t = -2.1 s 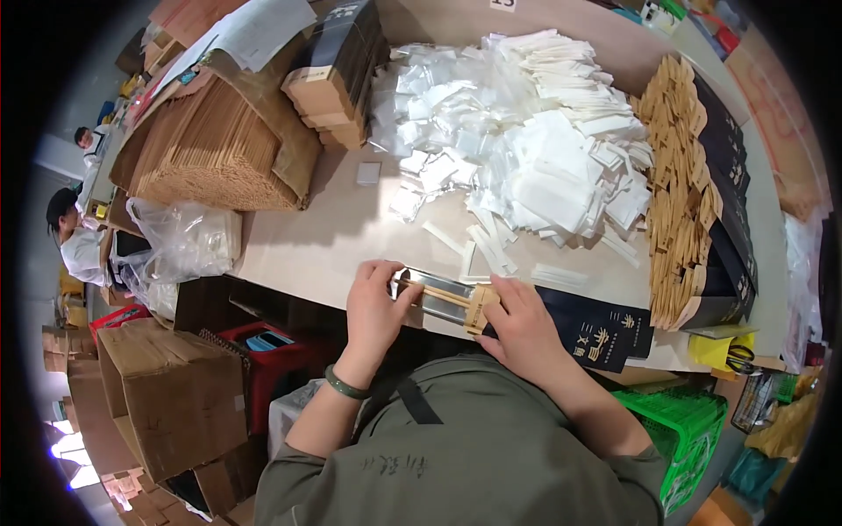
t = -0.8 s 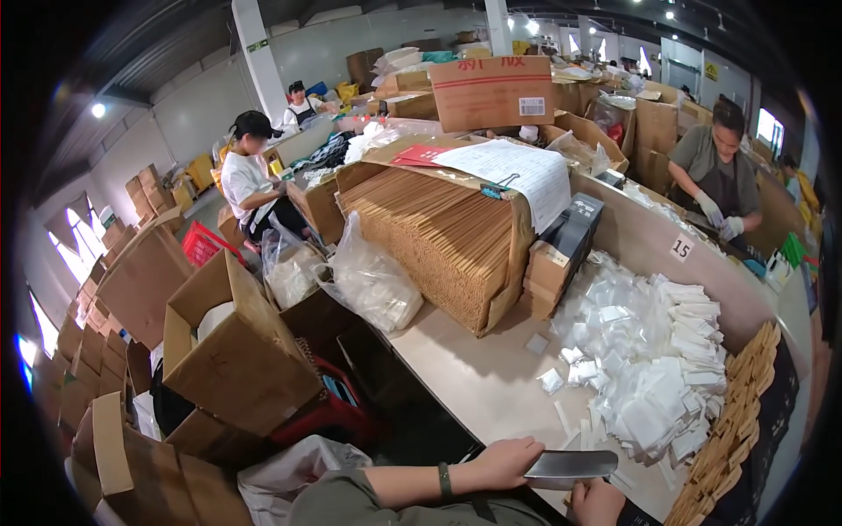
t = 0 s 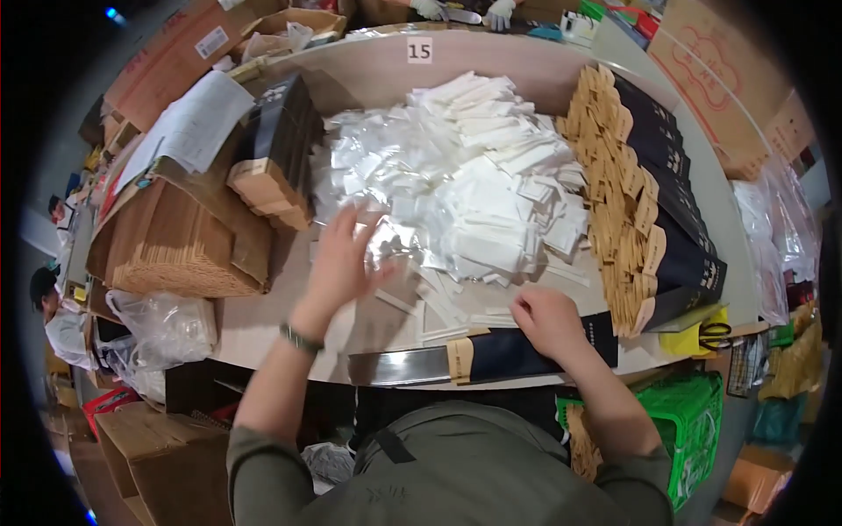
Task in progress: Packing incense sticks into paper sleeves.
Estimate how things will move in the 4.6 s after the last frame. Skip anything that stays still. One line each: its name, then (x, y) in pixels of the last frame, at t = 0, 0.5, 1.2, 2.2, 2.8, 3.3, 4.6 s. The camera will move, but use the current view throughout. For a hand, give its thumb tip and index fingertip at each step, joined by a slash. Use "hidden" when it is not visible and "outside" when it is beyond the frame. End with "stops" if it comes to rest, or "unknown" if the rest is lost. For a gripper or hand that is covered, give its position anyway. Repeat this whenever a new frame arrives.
metal scoop: (401, 367) (401, 367) (401, 367) (401, 367) (401, 367) (401, 367) (420, 339)
navy paper sleeve: (524, 351) (524, 351) (524, 351) (524, 351) (539, 349) (541, 348) (626, 301)
white napkin and wrapped toothpick: hidden hidden (483, 253) (476, 274) (417, 354) (400, 365) hidden
left hand: (392, 264)/(383, 214) (403, 258)/(398, 218) (394, 280)/(387, 257) (308, 304)/(300, 290) (178, 225)/(178, 214) (360, 359)/(363, 354) (393, 370)/(380, 354)
right hand: (512, 308)/(521, 310) (465, 321)/(474, 310) (508, 273)/(506, 266) (476, 293)/(490, 295) (436, 357)/(446, 350) (429, 381)/(429, 369) (507, 322)/(509, 317)

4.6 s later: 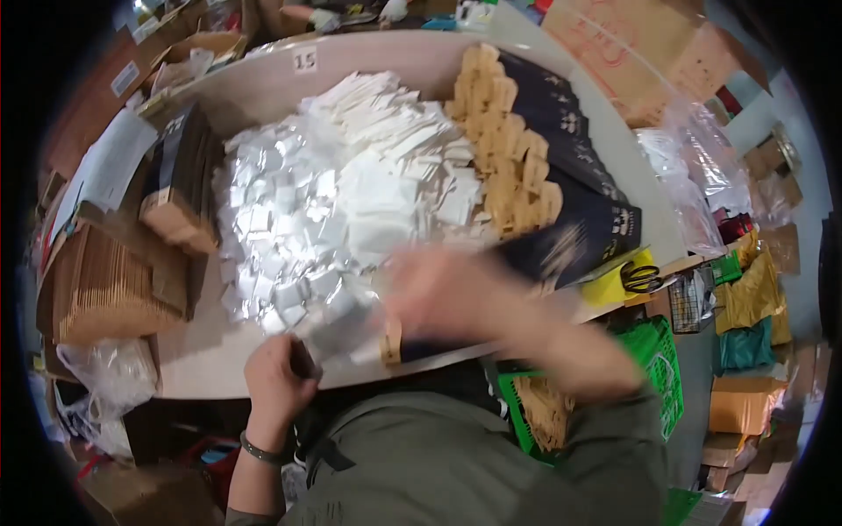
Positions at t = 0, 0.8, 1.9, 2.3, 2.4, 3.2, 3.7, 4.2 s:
metal scoop: (335, 334) (356, 294) (329, 358) (329, 358) (329, 358) (329, 358) (327, 344) (343, 339)
navy paper sleeve: (441, 345) (466, 321) (441, 333) (441, 333) (441, 333) (449, 332) (446, 340) (491, 274)
pair of wooden sticks: hidden hidden hidden hidden hidden (305, 364) (341, 346) hidden
white napkin and wrapped toothpick: hidden hidden (390, 235) (386, 236) (362, 260) (327, 358) (326, 343) hidden
left hand: (315, 369)/(299, 354) (339, 339)/(318, 317) (308, 360)/(307, 345) (123, 280)/(116, 267) (100, 266)/(97, 258) (247, 381)/(250, 378) (322, 347)/(313, 336) (315, 365)/(297, 345)
right hand: (407, 300)/(408, 295) (385, 334)/(403, 334) (419, 247)/(414, 234) (403, 238)/(405, 233) (379, 265)/(382, 261) (390, 373)/(383, 347) (385, 374)/(378, 349) (398, 310)/(415, 299)

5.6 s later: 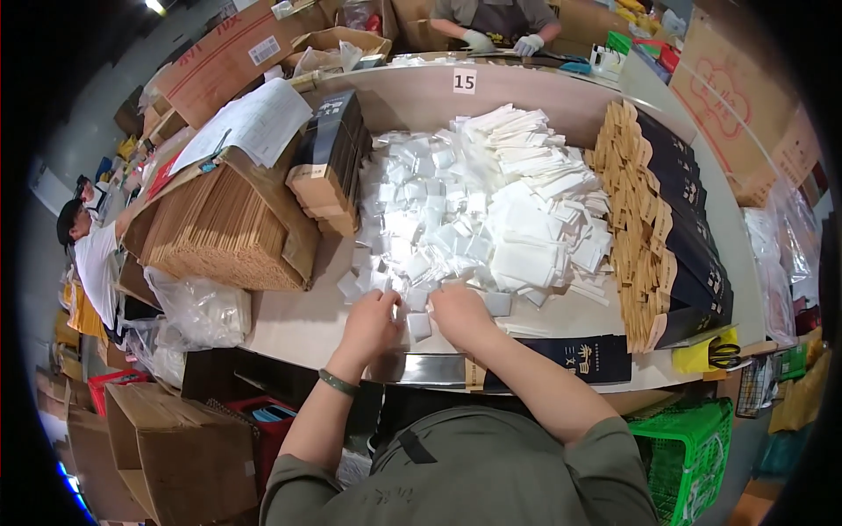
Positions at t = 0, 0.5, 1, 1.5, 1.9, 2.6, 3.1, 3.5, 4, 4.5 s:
metal scoop: (421, 371) (421, 371) (421, 371) (421, 371) (421, 371) (421, 371) (431, 368) (517, 369) (467, 341) (432, 355)
navy paper sleeve: (553, 360) (553, 360) (553, 360) (553, 360) (541, 357) (533, 369) (551, 363) hidden hidden hidden
navy paper sleeve: hidden hidden hidden hidden hidden (580, 342) (580, 342) (580, 342) (570, 350) (541, 360)
pair of wooden sticks: hidden hidden hidden hidden (222, 210) (439, 359) hidden hidden hidden hidden
small clear-wrapped white packet: hidden (408, 293) (423, 361) (401, 357) hidden hidden hidden hidden hidden hidden
white napkin and wrapped toothpick: hidden hidden (512, 259) (415, 355) (424, 361) (431, 347) hidden hidden hidden hidden
left hand: (391, 320)/(396, 299) (415, 300)/(405, 285) (416, 360)/(419, 347) (237, 217)/(235, 208) (222, 260)/(224, 258) (414, 353)/(411, 343) (417, 374)/(420, 341) (485, 420)/(489, 386) (441, 374)/(429, 338) (437, 317)/(422, 279)
right hand: (439, 308)/(439, 308) (449, 302)/(446, 300) (536, 272)/(534, 270) (441, 358)/(447, 353) (447, 370)/(447, 353) (473, 392)/(474, 365) (474, 388)/(475, 375) (532, 375)/(540, 342) (493, 354)/(507, 361) (556, 308)/(561, 307)

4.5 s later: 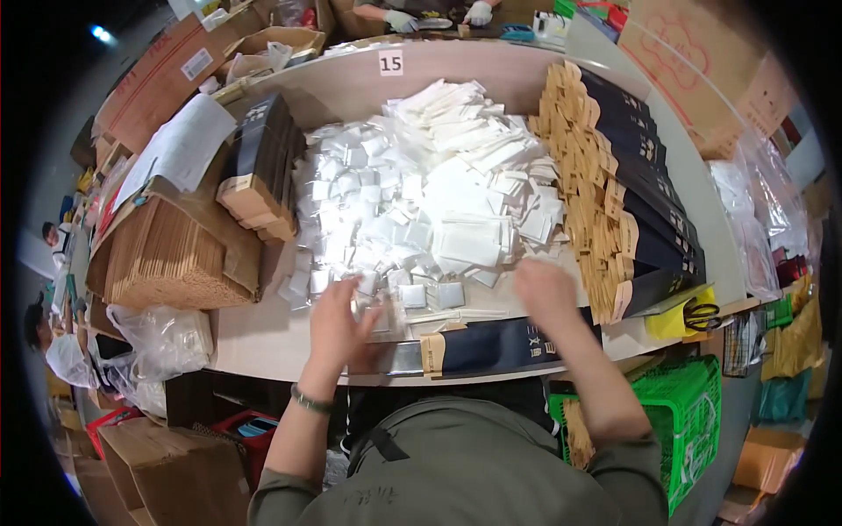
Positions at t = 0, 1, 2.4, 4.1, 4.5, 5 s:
navy paper sleeve: hidden hidden (554, 328) (524, 334) (493, 351) (493, 351)
white napkin and wrapped toothpick: hidden (478, 236) (398, 345) hidden hidden hidden
left hand: (387, 314)/(365, 277) (168, 236)/(165, 227) (378, 357)/(373, 353) (371, 402)/(362, 353) (362, 329)/(367, 303) (382, 315)/(372, 304)
right hand: (511, 287)/(516, 287) (490, 256)/(488, 253) (439, 380)/(437, 360) (440, 350)/(448, 348) (502, 308)/(505, 302) (481, 263)/(481, 258)

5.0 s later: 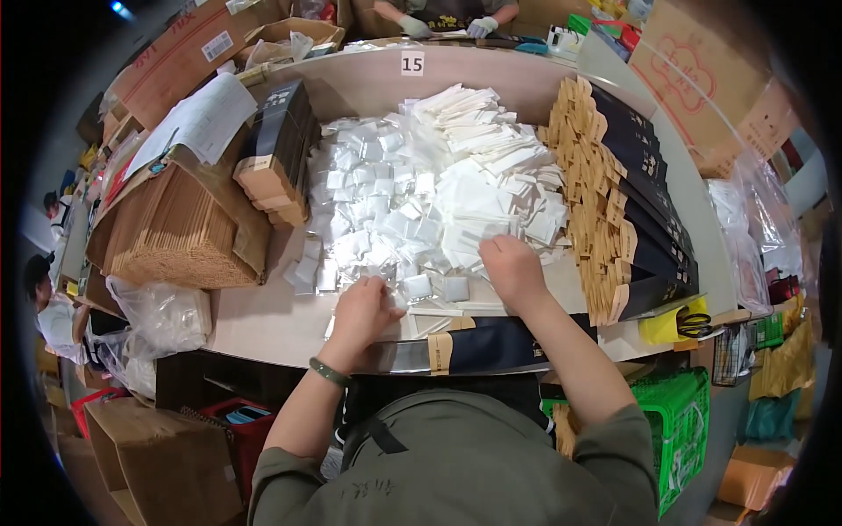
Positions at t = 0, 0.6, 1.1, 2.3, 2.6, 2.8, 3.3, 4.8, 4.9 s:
metal scoop: (395, 356) (395, 356) (395, 356) (395, 356) (395, 356) (395, 356) (395, 356) (420, 334) (415, 346)
navy paper sleeve: hidden hidden hidden hidden (546, 318) (546, 318) (546, 318) (532, 336) (531, 336)
pair of wooden sticks: hidden hidden hidden hidden hidden (161, 258) (407, 353) hidden hidden
small clear-wrapped white packet: (393, 300) (362, 310) (392, 368) hidden hidden hidden hidden hidden hidden
small clear-wrapped white packet: hidden hidden (336, 328) (347, 306) stops
white napkin and wrapped toothpick: (471, 242) (495, 250) (390, 340) (396, 347) (396, 347) (396, 347) (406, 346) hidden hidden
left hand: (388, 305)/(379, 293) (369, 312)/(364, 306) (324, 312)/(317, 300) (185, 211)/(183, 206) (164, 213)/(161, 209) (196, 298)/(201, 294) (380, 354)/(378, 348) (394, 375)/(381, 336) (383, 387)/(376, 343)
right hand: (489, 260)/(489, 256) (499, 263)/(504, 263) (418, 348)/(422, 343) (453, 352)/(452, 342) (436, 375)/(426, 355) (437, 380)/(427, 356) (445, 380)/(445, 355) (456, 337)/(468, 342) (455, 339)/(464, 341)

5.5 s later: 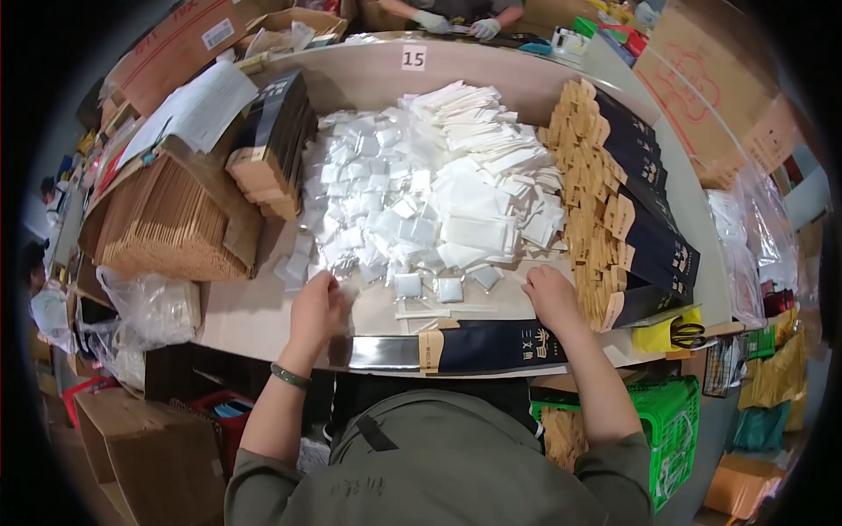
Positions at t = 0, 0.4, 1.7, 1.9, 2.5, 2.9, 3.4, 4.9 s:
metal scoop: (382, 352) (382, 352) (382, 352) (382, 352) (375, 355) (383, 301) (405, 327) (365, 352)
navy paper sleeve: (493, 345) (493, 345) (506, 344) (508, 347) (501, 358) (653, 199) hidden hidden
navy paper sleeve: hidden hidden hidden (543, 339) (543, 339) (543, 339) (521, 340) (488, 352)
small clear-wrapped white packet: (337, 292) (375, 346) hidden hidden hidden hidden hidden hidden
left hand: (346, 301)/(334, 284) (366, 338)/(361, 327) (310, 361)/(312, 356) (316, 357)/(315, 355) (376, 373)/(371, 334) (373, 352)/(361, 339) (383, 364)/(365, 334) (287, 286)/(273, 270)
right hand: (529, 288)/(533, 285) (533, 273)/(531, 272) (421, 372)/(420, 344) (441, 377)/(436, 351) (417, 379)/(400, 366) (579, 217)/(592, 199) (439, 348)/(459, 346) (479, 241)/(485, 243)

